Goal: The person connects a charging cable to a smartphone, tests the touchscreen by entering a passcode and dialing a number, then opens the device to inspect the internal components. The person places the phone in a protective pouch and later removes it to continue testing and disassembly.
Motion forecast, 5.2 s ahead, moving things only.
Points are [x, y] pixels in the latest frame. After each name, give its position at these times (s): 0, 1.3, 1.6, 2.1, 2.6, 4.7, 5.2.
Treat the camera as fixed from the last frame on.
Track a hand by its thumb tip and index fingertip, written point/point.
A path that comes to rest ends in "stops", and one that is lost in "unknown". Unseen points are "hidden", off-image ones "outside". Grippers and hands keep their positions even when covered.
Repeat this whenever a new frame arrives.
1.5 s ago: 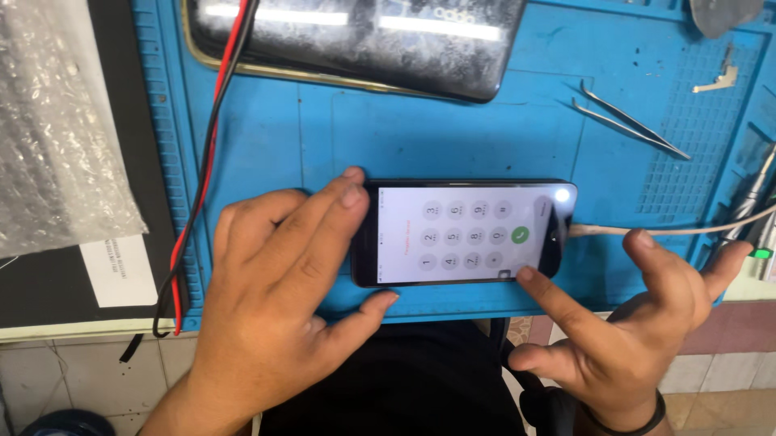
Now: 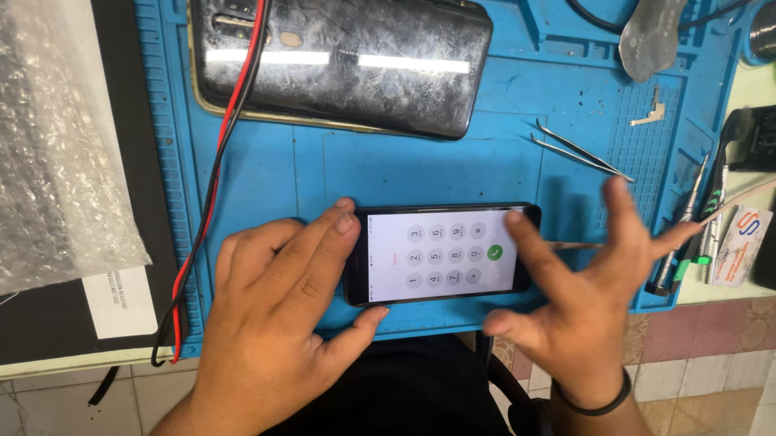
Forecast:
right hand: [482, 321]/[510, 221] [365, 357]/[383, 236] [390, 401]/[395, 290] [421, 387]/[425, 287] [427, 386]/[427, 291] [438, 172]/[439, 123] [509, 128]/[463, 84]

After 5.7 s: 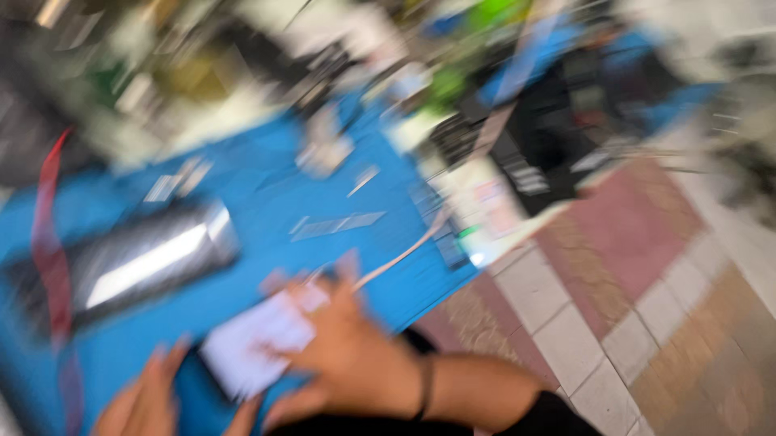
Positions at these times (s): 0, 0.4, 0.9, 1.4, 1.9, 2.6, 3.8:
left hand: [247, 376]/[163, 326] [262, 410]/[165, 348] [259, 412]/[175, 343] stops
right hand: [265, 418]/[246, 345] outside/[257, 379] outside/[266, 389] outside/[247, 380] [250, 432]/[227, 350] [341, 410]/[326, 343] [258, 413]/[241, 339]

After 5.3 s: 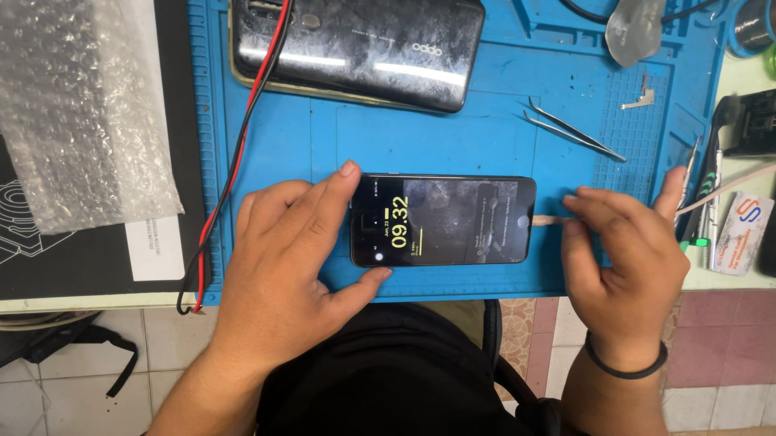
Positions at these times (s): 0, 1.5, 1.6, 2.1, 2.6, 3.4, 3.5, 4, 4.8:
phone display panel with red backing: [441, 220] [441, 220] [441, 220] [441, 220] [444, 224] [461, 211] [465, 203] [474, 180] [464, 163]
white charging cable: [691, 207] [678, 212] [681, 213] [708, 251] [733, 284] stops
left hand: [384, 279]/[351, 164] [386, 276]/[351, 161] [386, 276]/[351, 160] [386, 277]/[354, 164] [381, 278]/[365, 153] [390, 247]/[390, 184] [395, 234]/[392, 182] [387, 179]/[395, 148] [397, 159]/[403, 132]
right hand: [572, 216]/[571, 212] [539, 225]/[542, 222] [543, 222]/[548, 222] [613, 356]/[624, 336] [519, 275]/[533, 178] [539, 248]/[531, 183] [545, 234]/[533, 178] [571, 184]/[561, 161] [467, 214]/[476, 198]

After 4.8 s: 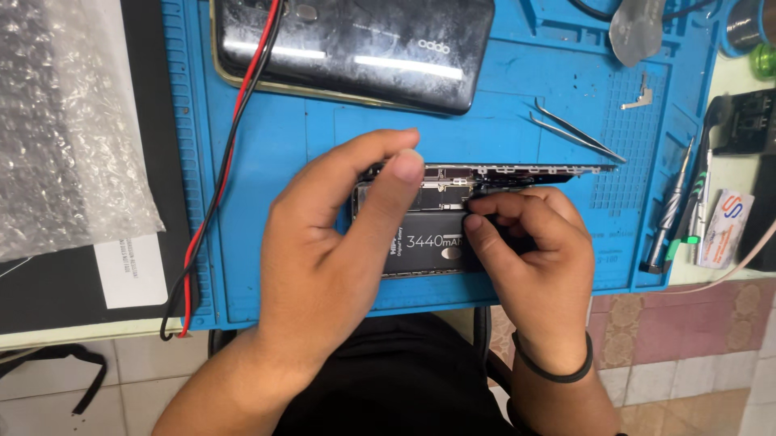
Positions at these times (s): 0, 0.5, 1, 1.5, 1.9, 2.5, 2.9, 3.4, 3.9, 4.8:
phone display panel with red backing: [485, 173] [470, 170] [467, 168] [464, 166] [461, 162] [492, 166] [482, 164] [484, 166] [482, 163] [485, 170]
left hand: [412, 169]/[413, 138] [421, 171]/[413, 145] [420, 172]/[415, 138] [413, 173]/[426, 163] [404, 173]/[424, 157] [395, 174]/[411, 160] [449, 202]/[421, 153] [433, 182]/[414, 162] [432, 181]/[421, 159] [432, 190]/[420, 168]
right hand: [470, 219]/[480, 202] [474, 220]/[482, 206] [471, 219]/[481, 208] [472, 222]/[485, 212] [474, 230]/[496, 210] [551, 183]/[578, 152] [545, 175]/[562, 179] [588, 199]/[593, 181] [596, 215]/[483, 209] [624, 197]/[486, 206]

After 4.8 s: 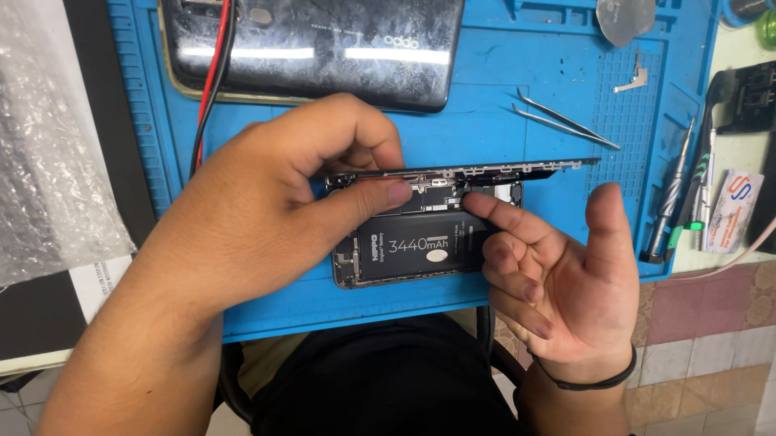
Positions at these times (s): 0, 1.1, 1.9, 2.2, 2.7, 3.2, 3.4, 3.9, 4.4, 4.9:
smartphone body with 3440mAh battery: [426, 233] [426, 233] [426, 233] [426, 233] [426, 233] [432, 241] [441, 236] [451, 49] [377, 14] [384, 58]
phone display panel with red backing: [461, 174] [458, 173] [458, 178] [458, 176] [440, 124] [208, 284] [215, 288] [364, 276] [390, 227] [394, 219]
left hand: [408, 197]/[394, 174] [405, 194]/[393, 168] [409, 197]/[399, 171] [407, 195]/[395, 168] [348, 161]/[328, 121] [124, 329]/[108, 296] [134, 339]/[124, 310] [307, 295]/[300, 264] [360, 228]/[339, 197] [354, 226]/[308, 169]
right hand: [619, 187]/[474, 204] [609, 192]/[483, 206] [613, 191]/[484, 207] [609, 194]/[489, 211] [484, 292]/[518, 188] [477, 291]/[468, 190] [479, 292]/[467, 186] [486, 145]/outside [417, 104]/outside [546, 141]/[591, 48]

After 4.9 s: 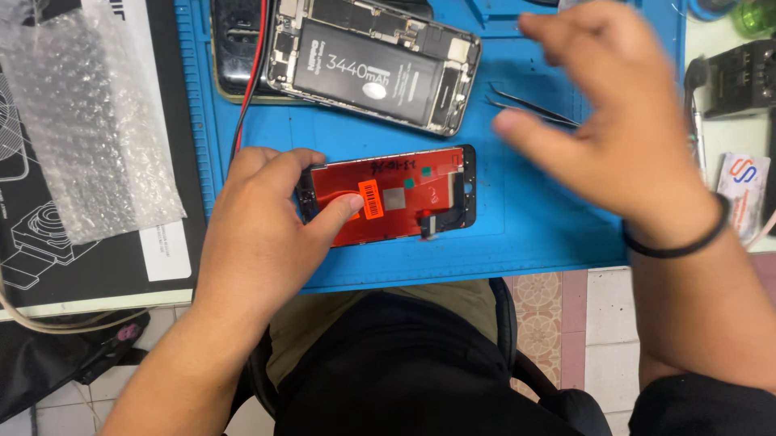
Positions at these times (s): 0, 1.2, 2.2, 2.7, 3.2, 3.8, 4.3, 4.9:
smartphone body with 3440mAh battery: [372, 63] [384, 42] [94, 113] stops
left hand: [353, 202]/[316, 156] [367, 203]/[331, 163] [340, 223]/[315, 191] [345, 223]/[317, 184] [346, 223]/[320, 189] [349, 216]/[324, 179] stops
right hand: [507, 119]/[527, 35] [441, 110]/outside [294, 94]/[264, 10] [480, 232]/[478, 194] [475, 173]/[468, 159] [421, 190]/[413, 175] [433, 194]/[407, 183] [423, 187]/[406, 182]

